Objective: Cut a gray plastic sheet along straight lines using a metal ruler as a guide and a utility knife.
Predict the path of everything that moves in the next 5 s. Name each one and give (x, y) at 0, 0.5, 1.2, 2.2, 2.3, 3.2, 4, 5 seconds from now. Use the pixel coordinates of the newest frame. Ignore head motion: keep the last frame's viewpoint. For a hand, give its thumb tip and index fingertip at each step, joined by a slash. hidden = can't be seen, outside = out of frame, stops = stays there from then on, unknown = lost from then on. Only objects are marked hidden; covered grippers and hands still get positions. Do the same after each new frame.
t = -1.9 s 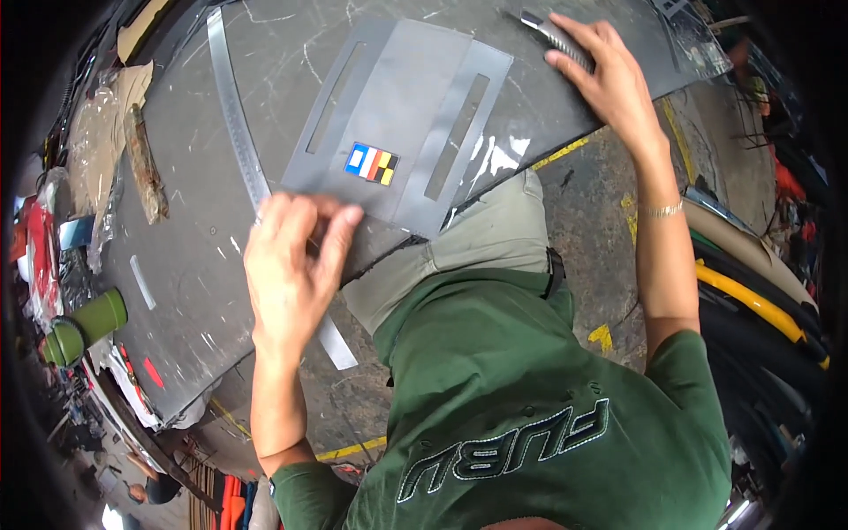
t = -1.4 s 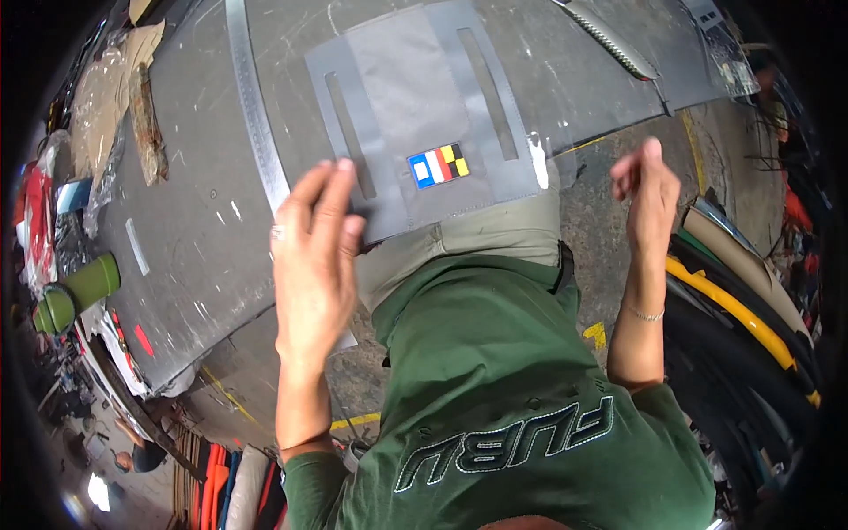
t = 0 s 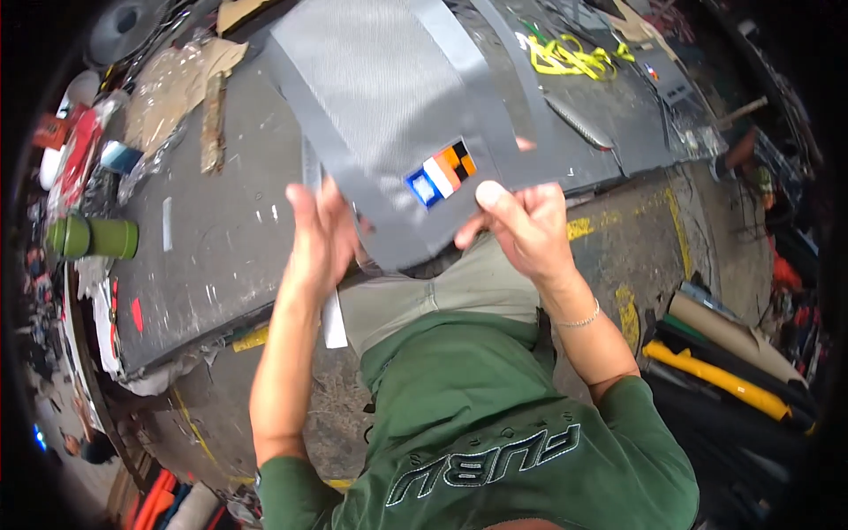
gray slotted sheet with flag patch and clear backing: (395, 113) (409, 32) (400, 39) (384, 43) (371, 52) (397, 44) (338, 59) (397, 69)
left hand: (297, 172)/(355, 156) (340, 39)/(337, 26) (294, 48)/(313, 29) (313, 48)/(358, 33) (302, 46)/(366, 35) (300, 49)/(319, 65) (324, 52)/(359, 28) (375, 69)/(378, 37)
right hand: (485, 190)/(483, 140) (506, 66)/(484, 49) (506, 78)/(488, 44) (450, 86)/(455, 50) (442, 89)/(447, 53) (451, 65)/(463, 41) (394, 103)/(401, 100) (460, 56)/(458, 77)

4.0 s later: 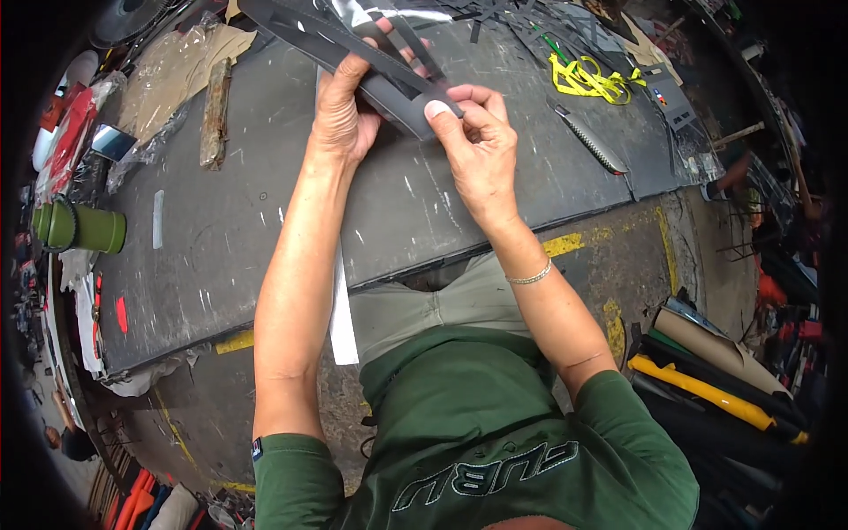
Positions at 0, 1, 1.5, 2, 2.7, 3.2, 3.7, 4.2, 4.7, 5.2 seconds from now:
gray slotted sheet with flag patch and clear backing: (364, 56) (425, 75) (439, 81) (419, 81) (416, 80) (403, 78) stops
left hand: (361, 46)/(392, 26) (410, 72)/(410, 38) (412, 72)/(419, 53) (385, 42)/(393, 48) (447, 79)/(438, 68) (453, 85)/(436, 64) (447, 79)/(434, 66) (454, 86)/(435, 64) stops
right hand: (426, 110)/(430, 107) (496, 69)/(491, 90) (521, 88)/(521, 102) (506, 90)/(532, 85) (497, 84)/(508, 84) (514, 79)/(520, 72) (519, 79)/(519, 73) (520, 81)/(516, 77) (518, 82)/(514, 80) (511, 81)/(509, 79)

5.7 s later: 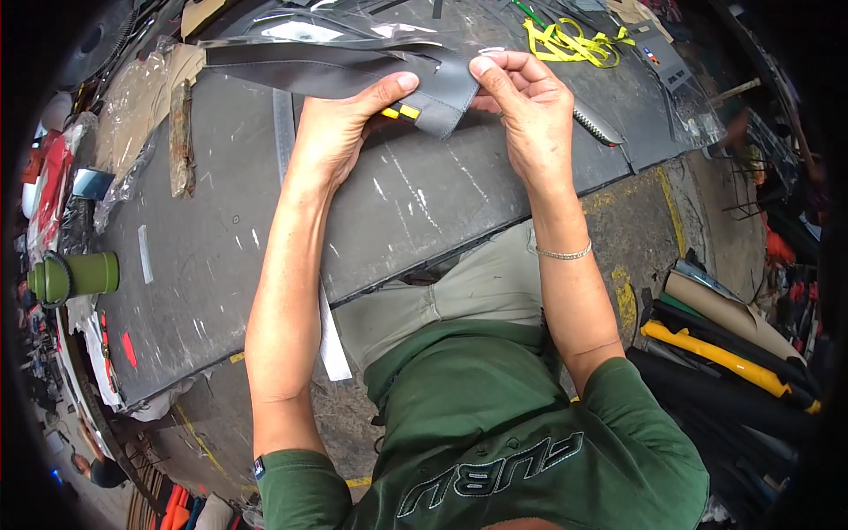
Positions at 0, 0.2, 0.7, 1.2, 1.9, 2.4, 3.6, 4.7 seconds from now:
gray slotted sheet with flag patch and clear backing: (351, 72) (353, 70) (376, 70) (478, 154) (469, 166) (465, 175) (421, 188) (431, 180)
left hand: (414, 80)/(395, 58) (415, 77)/(396, 60) (327, 51)/(382, 44) (410, 133)/(384, 102) (469, 187)/(466, 127) (374, 200)/(391, 135) (420, 247)/(436, 183) (517, 318)/(546, 274)
right hand: (477, 61)/(477, 57) (477, 61)/(477, 57) (402, 118)/(419, 104) (541, 215)/(519, 222) (494, 241)/(478, 273) (549, 223)/(521, 247) (523, 223)/(522, 238) (541, 241)/(515, 268)

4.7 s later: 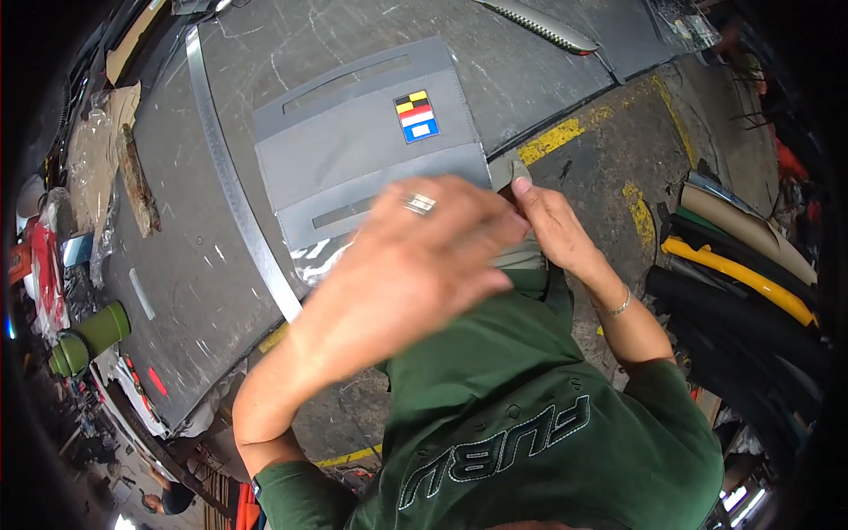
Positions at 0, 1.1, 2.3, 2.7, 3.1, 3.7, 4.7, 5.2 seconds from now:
gray slotted sheet with flag patch and clear backing: (364, 143) (364, 143) (332, 130) (333, 126) (333, 126) (333, 126) (334, 125) (333, 142)
utility knife: (543, 25) (543, 25) (543, 25) (516, 16) (520, 17) (485, 203) (584, 210) (530, 215)
long metal ruler: (233, 192) (233, 192) (215, 198) (222, 224) (250, 223) (366, 160) (471, 86) (418, 114)
left hand: (491, 284)/(515, 228) (464, 331)/(476, 309) (300, 317)/(278, 304) (319, 336)/(292, 326) (422, 376)/(412, 351) (364, 197)/(338, 175) (352, 108)/(304, 74) (385, 119)/(335, 46)
right hand: (518, 179)/(498, 212) (503, 232)/(497, 229) (468, 118)/(469, 99) (519, 33)/(525, 5) (527, 27)/outside (461, 245)/(475, 223) (542, 219)/(547, 175) (501, 227)/(499, 193)

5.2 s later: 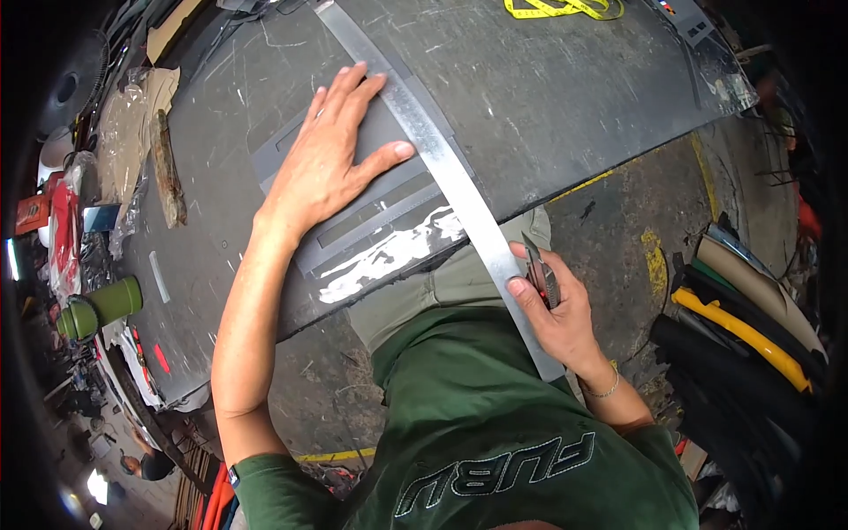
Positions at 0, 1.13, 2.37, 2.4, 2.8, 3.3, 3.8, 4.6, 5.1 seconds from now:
utility knife: (541, 272) (535, 231) (542, 240) (543, 239) (543, 241) (563, 222) (535, 217) stops
long metal ruler: (448, 172) (455, 176) (437, 145) (436, 144) (441, 146) (456, 164) (454, 161) (455, 176) (456, 174)
left hand: (416, 163)/(376, 77) (426, 152)/(383, 62) (429, 155)/(381, 66) (430, 155)/(381, 66) (431, 154)/(382, 66) (433, 135)/(393, 70) (437, 147)/(392, 71) (439, 171)/(389, 71) (440, 170)/(388, 70)
right hand: (511, 282)/(515, 247) (494, 246)/(502, 234) (499, 250)/(506, 238) (499, 250)/(506, 239) (499, 250)/(506, 239) (537, 242)/(565, 192) (502, 231)/(512, 239) (495, 233)/(500, 234) (497, 234)/(509, 231)

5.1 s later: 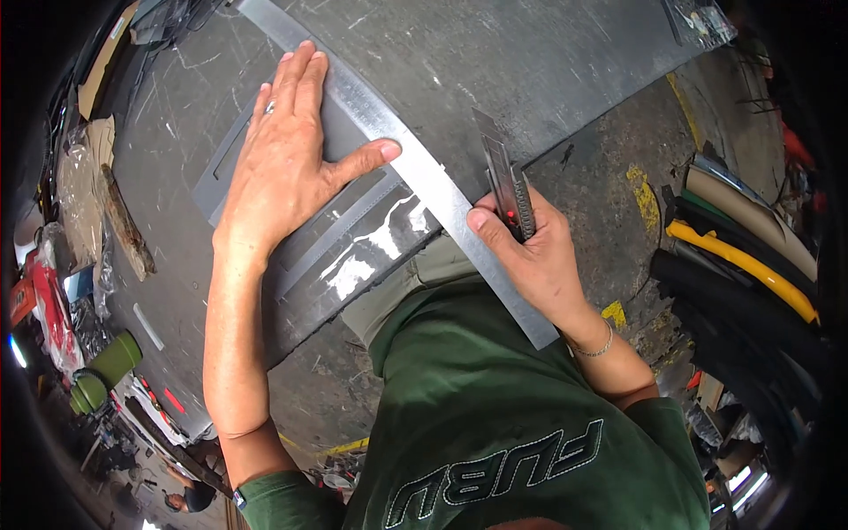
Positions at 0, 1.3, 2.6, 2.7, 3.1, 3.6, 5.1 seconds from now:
gray slotted sheet with flag patch and clear backing: (318, 183) (318, 183) (318, 183) (326, 161) (289, 188) (289, 203) (329, 199)
utility knife: (510, 189) (336, 78) (515, 278) (556, 268) (598, 22) outside outside
long metal ruler: (411, 159) (412, 142) (397, 184) (426, 166) outside stops
left hand: (392, 156)/(312, 59) (405, 146)/(331, 44) (341, 145)/(279, 81) (284, 142)/(222, 105) (246, 209)/(189, 176) (216, 222)/(198, 228) (234, 275)/(252, 266)
right hand: (470, 217)/(484, 208) (412, 119)/(370, 60) (501, 304)/(515, 278) (528, 259)/(547, 243) (606, 30)/(620, 17) (449, 100)/(467, 30) (531, 254)/(552, 238)

